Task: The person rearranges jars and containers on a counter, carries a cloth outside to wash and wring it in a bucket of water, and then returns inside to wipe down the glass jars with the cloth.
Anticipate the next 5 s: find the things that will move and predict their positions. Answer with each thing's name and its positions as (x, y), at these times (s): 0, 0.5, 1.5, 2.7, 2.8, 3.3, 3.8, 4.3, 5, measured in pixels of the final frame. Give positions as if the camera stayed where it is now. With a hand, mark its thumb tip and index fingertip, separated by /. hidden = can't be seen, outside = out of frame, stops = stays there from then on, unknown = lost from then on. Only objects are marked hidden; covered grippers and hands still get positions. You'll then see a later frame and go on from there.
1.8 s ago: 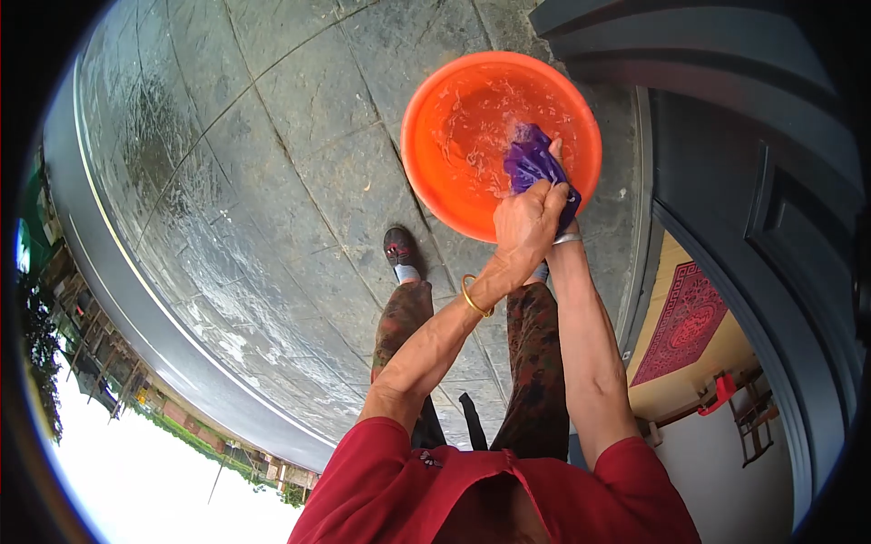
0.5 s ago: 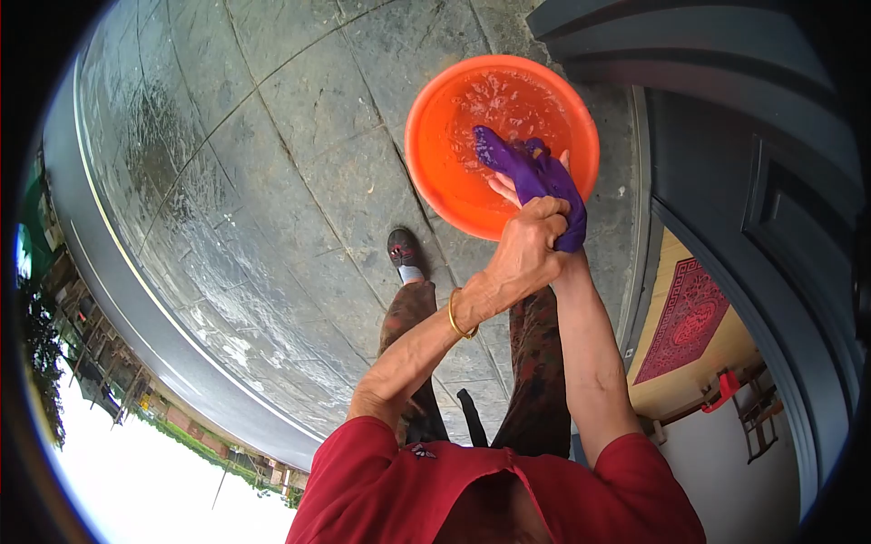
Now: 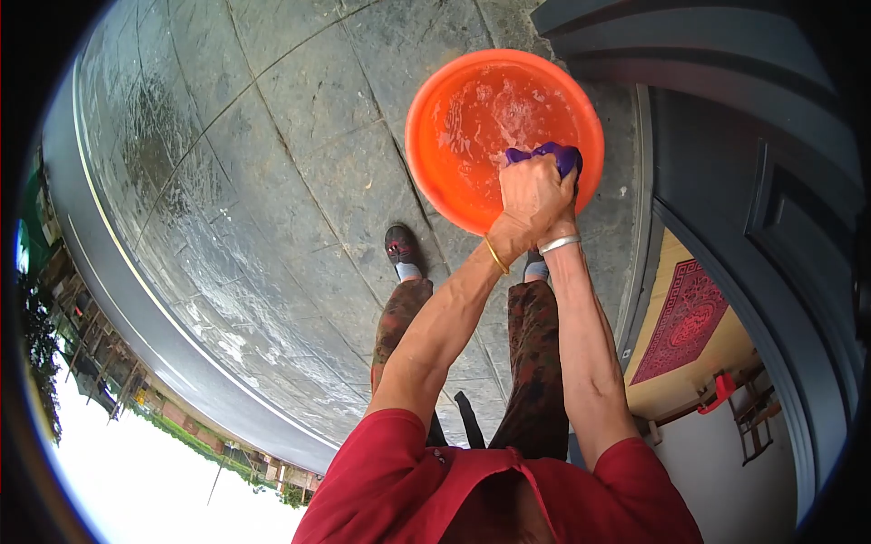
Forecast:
purple cloth: (550, 156) (523, 148) (530, 176) (553, 194) (527, 185) (538, 159) (536, 245) (515, 202) (538, 226)
left hand: (569, 163)/(549, 172) (479, 136)/(471, 115) (531, 122)/(513, 136) (555, 165)/(538, 163) (526, 138)/(507, 137) (492, 147)/(502, 124) (528, 336)/(557, 310) (425, 133)/(484, 126) (580, 191)/(563, 165)
right hand: (566, 165)/(537, 162) (547, 171)/(570, 159) (554, 157)/(535, 156) (561, 161)/(530, 155) (555, 165)/(537, 160) (548, 178)/(554, 177) (553, 188)/(524, 182) (587, 220)/(517, 186) (510, 267)/(500, 242)

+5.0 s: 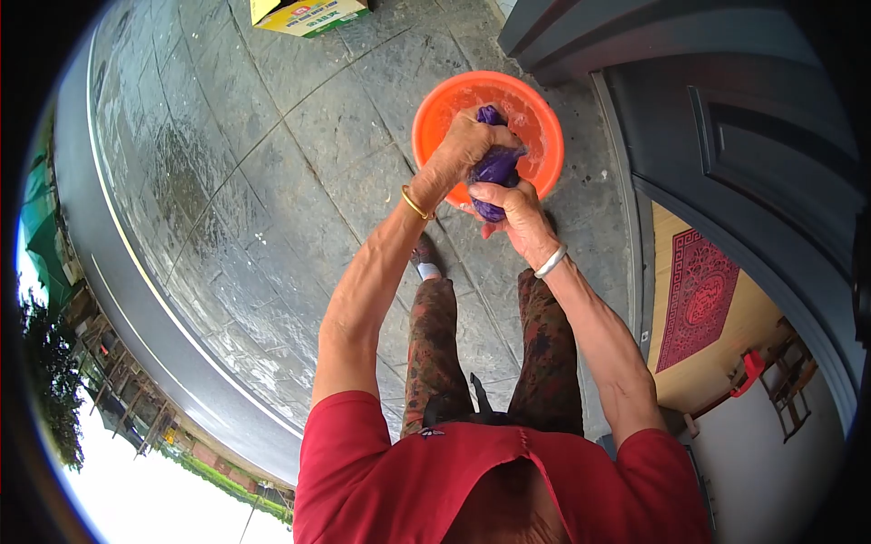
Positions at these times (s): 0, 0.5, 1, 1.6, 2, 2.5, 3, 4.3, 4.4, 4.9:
purple cloth: (495, 166) (493, 164) (490, 218) (529, 217) (504, 198) (487, 197) (376, 423) (233, 487) (231, 484) (197, 458)
left hand: (518, 141)/(506, 129) (498, 146)/(491, 134) (452, 131)/(492, 108) (558, 150)/(547, 153) (522, 140)/(510, 148) (481, 162)/(447, 158) (325, 490)/(332, 446) (250, 488)/(242, 479) (237, 482)/(230, 475) (196, 467)/(192, 454)
right hand: (478, 185)/(476, 182) (452, 197)/(478, 191) (523, 254)/(468, 250) (506, 277)/(512, 223) (473, 224)/(501, 199) (470, 250)/(513, 194) (366, 359)/(368, 323) (246, 508)/(236, 493) (244, 504)/(238, 489) (198, 460)/(202, 451)

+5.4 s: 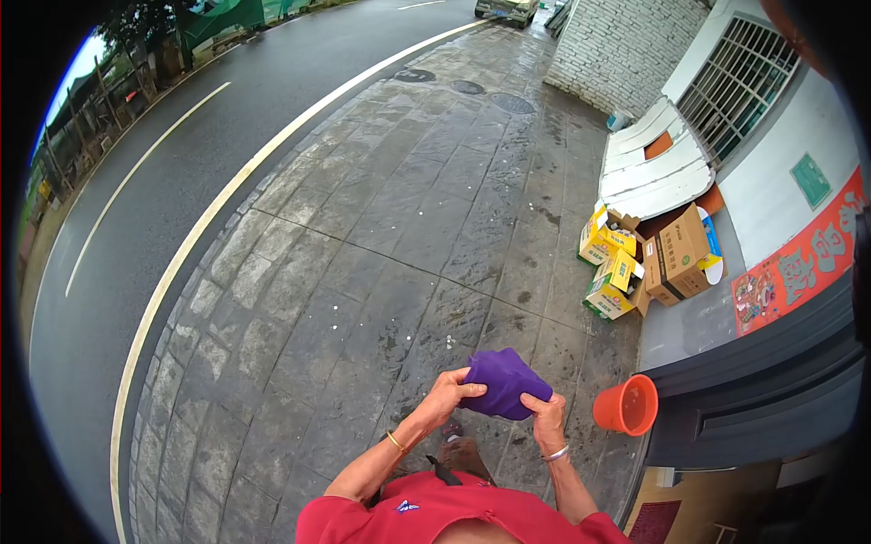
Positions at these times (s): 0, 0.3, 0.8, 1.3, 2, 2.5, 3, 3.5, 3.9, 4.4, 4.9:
purple cloth: (504, 382) (496, 429) (507, 423) (557, 497) (557, 511) (581, 500) (618, 519) outside outside outside outside
left hand: (485, 386)/(489, 375) (475, 402)/(481, 399) (558, 462)/(555, 459) (584, 472)/(583, 463) (586, 500)/(587, 492) (598, 501)/(593, 493) (593, 490)/(609, 485) outside outside outside outside
right hand: (523, 395)/(523, 385) (526, 432)/(527, 420) (531, 467)/(537, 447) (580, 489)/(577, 478) (583, 493)/(581, 491) (599, 495)/(598, 497) (622, 539)/(625, 537) outside outside outside outside

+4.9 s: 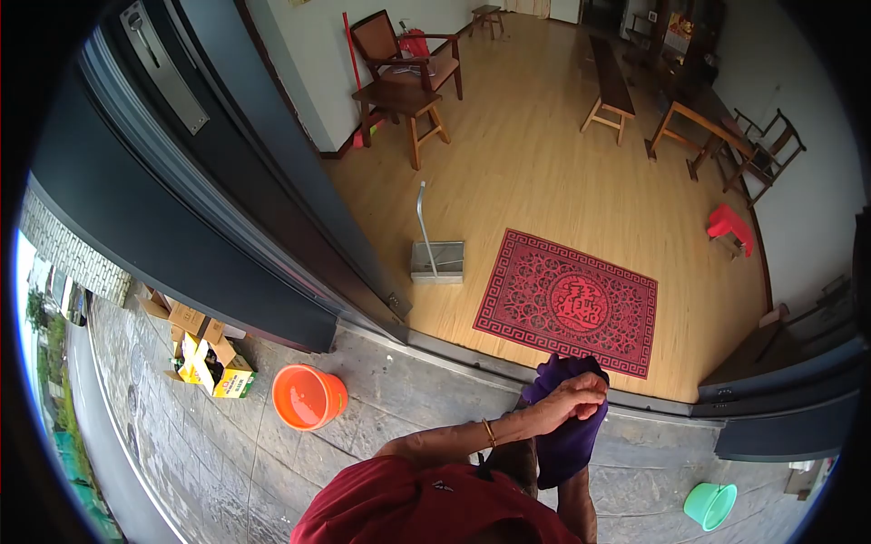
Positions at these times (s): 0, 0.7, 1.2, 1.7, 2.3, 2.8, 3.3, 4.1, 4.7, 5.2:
purple cloth: (568, 419) (605, 220) (615, 158) (535, 88) (467, 61) (383, 63) (331, 63) (258, 86) (232, 96) (211, 96)
left hand: (596, 398)/(599, 394) (628, 267)/(638, 239) (490, 185)/(486, 178) (409, 154)/(402, 151) (393, 146)/(387, 150) (327, 129)/(324, 132) (299, 121)/(295, 125) (260, 169)/(261, 168) (225, 172)/(227, 174) (207, 155)/(208, 157)
right hand: (538, 401)/(558, 374) (611, 199)/(594, 191) (597, 156)/(598, 152) (526, 95)/(518, 88) (454, 61)/(453, 67) (374, 62)/(372, 66) (322, 64)/(321, 65) (253, 90)/(252, 92) (228, 97)/(229, 97) (209, 95)/(208, 97)

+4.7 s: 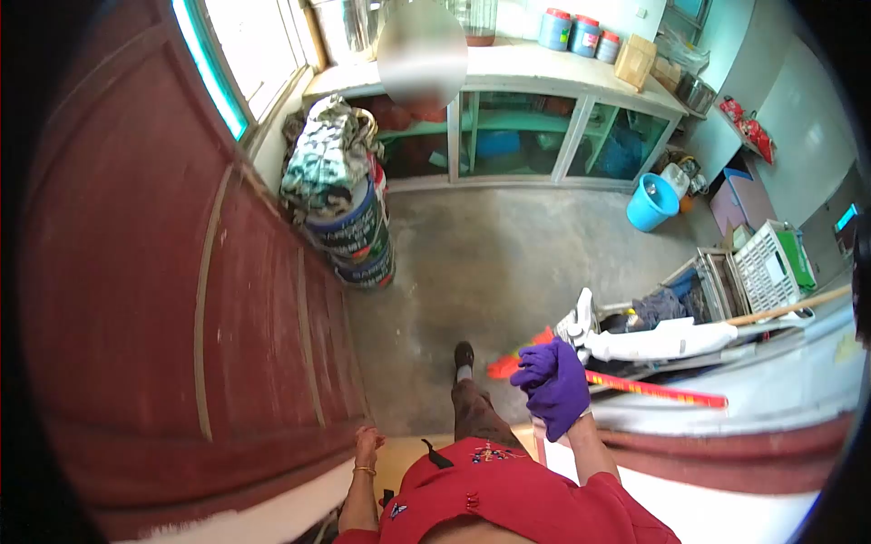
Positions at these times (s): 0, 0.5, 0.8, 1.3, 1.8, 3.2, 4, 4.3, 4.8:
purple cloth: (554, 385) (539, 169) (521, 107) (493, 28) (464, 9) (456, 11) (475, 8) (463, 9) hidden
left hand: (374, 431)/(376, 428) (401, 273)/(402, 274) (414, 183)/(416, 186) (438, 61)/(439, 62) (421, 11)/(411, 10) outside outside outside outside
right hand: (551, 344)/(550, 366) (538, 149)/(531, 154) (513, 100)/(514, 98) (487, 24)/(490, 23) (456, 7)/outside (451, 9)/(454, 5) (468, 6)/(470, 3) (457, 4)/outside unknown

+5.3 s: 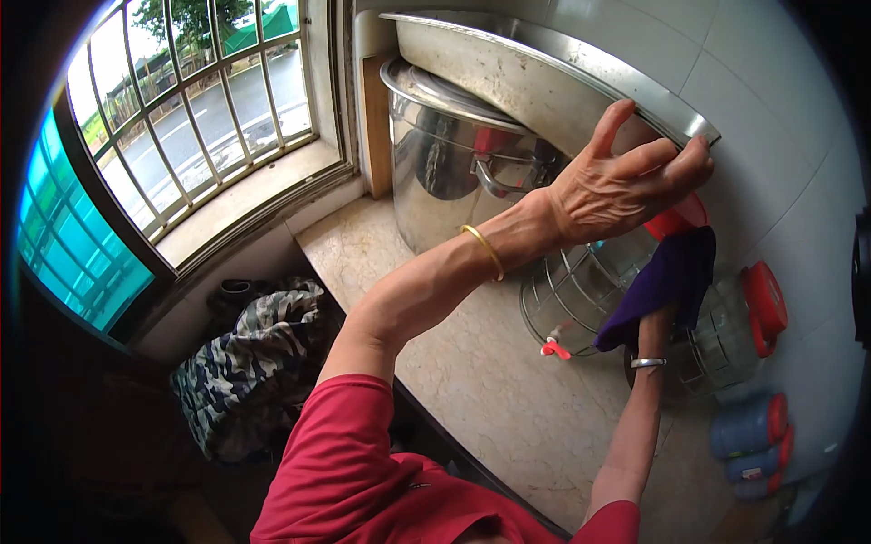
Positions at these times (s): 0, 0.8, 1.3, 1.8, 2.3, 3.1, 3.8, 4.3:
purple cloth: hidden hidden hidden (643, 311) (694, 299) (634, 322) (619, 352) (596, 389)
empty glass jar with red lid and spigot: hidden hidden (626, 268) (635, 239) (625, 264) (612, 243) (606, 267) (613, 283)
large rectangular metal tray: (544, 88) (554, 85) (566, 93) stops
left hand: (665, 184)/(701, 165) (672, 218)/(705, 203) (615, 201)/(603, 183) (613, 203)/(601, 179) (621, 204)/(607, 183) (610, 199)/(608, 185) (635, 236)/(617, 209) (606, 222)/(600, 216)

